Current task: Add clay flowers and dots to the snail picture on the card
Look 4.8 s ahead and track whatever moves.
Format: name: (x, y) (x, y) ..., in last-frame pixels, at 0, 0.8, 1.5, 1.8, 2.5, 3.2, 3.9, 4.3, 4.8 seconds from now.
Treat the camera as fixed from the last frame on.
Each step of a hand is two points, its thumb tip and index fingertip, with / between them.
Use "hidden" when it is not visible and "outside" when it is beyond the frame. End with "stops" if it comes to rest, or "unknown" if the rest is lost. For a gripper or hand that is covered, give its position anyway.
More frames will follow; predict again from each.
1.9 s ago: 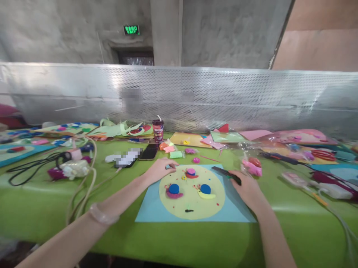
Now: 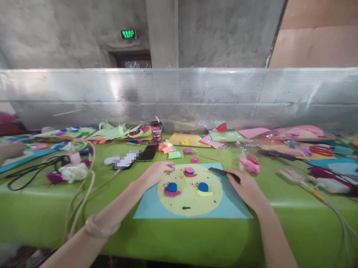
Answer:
green and black utility knife: (225, 174) (225, 174) (240, 180) stops
light pink clay in clear wrapper: (246, 163) (246, 163) (243, 161) (237, 155) (182, 147) (183, 147) (188, 148) (180, 150) (177, 147)
left hand: (169, 170)/(177, 170) (170, 171)/(179, 170) (175, 161)/(182, 158) (176, 146)/(179, 144) (182, 144)/(184, 150) (183, 146)/(185, 149) (182, 144)/(181, 146) (181, 143)/(182, 149) (177, 140)/(176, 141)
right hand: (229, 174)/(225, 172) (229, 174)/(225, 172) (242, 153)/(240, 151) (232, 145)/(234, 142) (184, 149)/(182, 148) (185, 149)/(183, 146) (187, 145)/(187, 146) (190, 148)/(186, 149) (190, 147)/(183, 149)

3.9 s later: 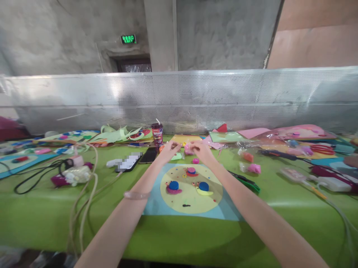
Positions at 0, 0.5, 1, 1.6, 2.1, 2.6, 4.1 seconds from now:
light pink clay in clear wrapper: (188, 149) (180, 151) (177, 148) (177, 149) (181, 153) (183, 152) (181, 148)
left hand: (183, 146)/(182, 147) (181, 144)/(183, 151) (177, 141)/(177, 143) (185, 148)/(184, 148) (187, 151)/(187, 149) (187, 152)/(188, 148) (184, 150)/(185, 151)
right hand: (187, 146)/(188, 147) (190, 149)/(186, 150) (190, 148)/(183, 150) (187, 148)/(185, 146) (187, 153)/(185, 152) (187, 156)/(184, 154) (189, 149)/(188, 151)

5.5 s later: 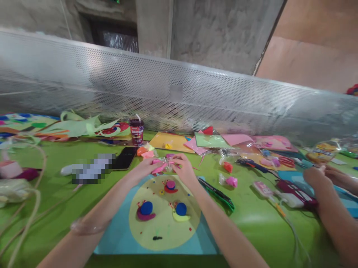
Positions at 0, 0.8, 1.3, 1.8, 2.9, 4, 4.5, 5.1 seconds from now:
light pink clay in clear wrapper: (161, 165) (163, 163) (161, 167) (160, 164) (162, 169) (167, 164) (209, 151) (255, 137)
left hand: (165, 162)/(165, 166) (164, 163)/(163, 166) (165, 166)/(160, 168) (165, 164)/(165, 158) (166, 170)/(168, 162) (167, 166)/(169, 166) (163, 158)/(163, 158) (158, 154)/(157, 154)

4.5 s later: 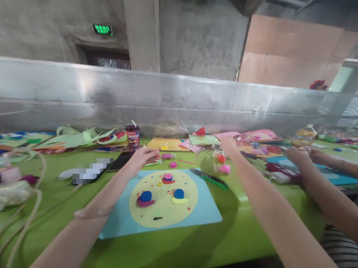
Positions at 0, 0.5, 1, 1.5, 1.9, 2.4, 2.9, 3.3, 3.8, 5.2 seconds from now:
light pink clay in clear wrapper: (200, 142) (237, 126) (205, 152) stops
left hand: (159, 152)/(159, 153) (154, 150)/(153, 150) (156, 151)/(154, 152) (156, 153)/(154, 154) (159, 155)/(158, 155) (157, 151)/(155, 153) (151, 142)/(150, 146) (150, 146)/(150, 146) (155, 146)/(155, 149) (165, 149)/(167, 151)

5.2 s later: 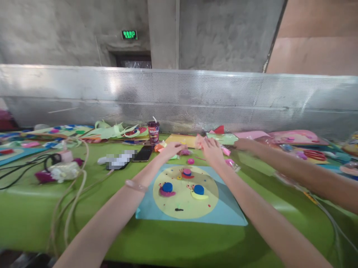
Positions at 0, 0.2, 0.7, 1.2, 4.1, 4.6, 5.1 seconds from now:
purple clay in clear wrapper: hidden hidden hidden hidden (297, 148) (291, 143) (286, 138)
left hand: (184, 146)/(185, 147) (168, 136)/(167, 136) (174, 145)/(173, 142) (165, 139)/(166, 139) (170, 138)/(172, 138) (171, 138)/(172, 139) (176, 139)/(176, 141)
right hand: (205, 146)/(200, 134) (226, 142)/(233, 128) (227, 140)/(225, 137) (189, 149)/(189, 146) (239, 145)/(238, 143) unknown

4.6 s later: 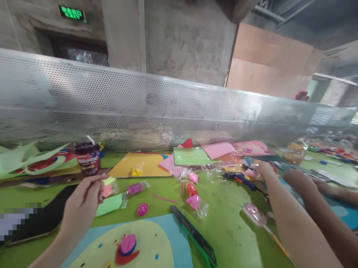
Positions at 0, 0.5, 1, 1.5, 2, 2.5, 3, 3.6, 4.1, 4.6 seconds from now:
purple clay in clear wrapper: (255, 165) (250, 158) (146, 199) (142, 201) (140, 212) (140, 219) (127, 231) (127, 231) (124, 220) (129, 213)
left hand: (101, 182)/(107, 179) (112, 181)/(117, 179) (136, 196)/(140, 201) (138, 196)/(140, 203) (141, 204)/(139, 212) (147, 212)/(145, 223) (143, 205)/(144, 216) (146, 202)/(143, 220) (140, 201)/(141, 208) (142, 202)/(145, 201)

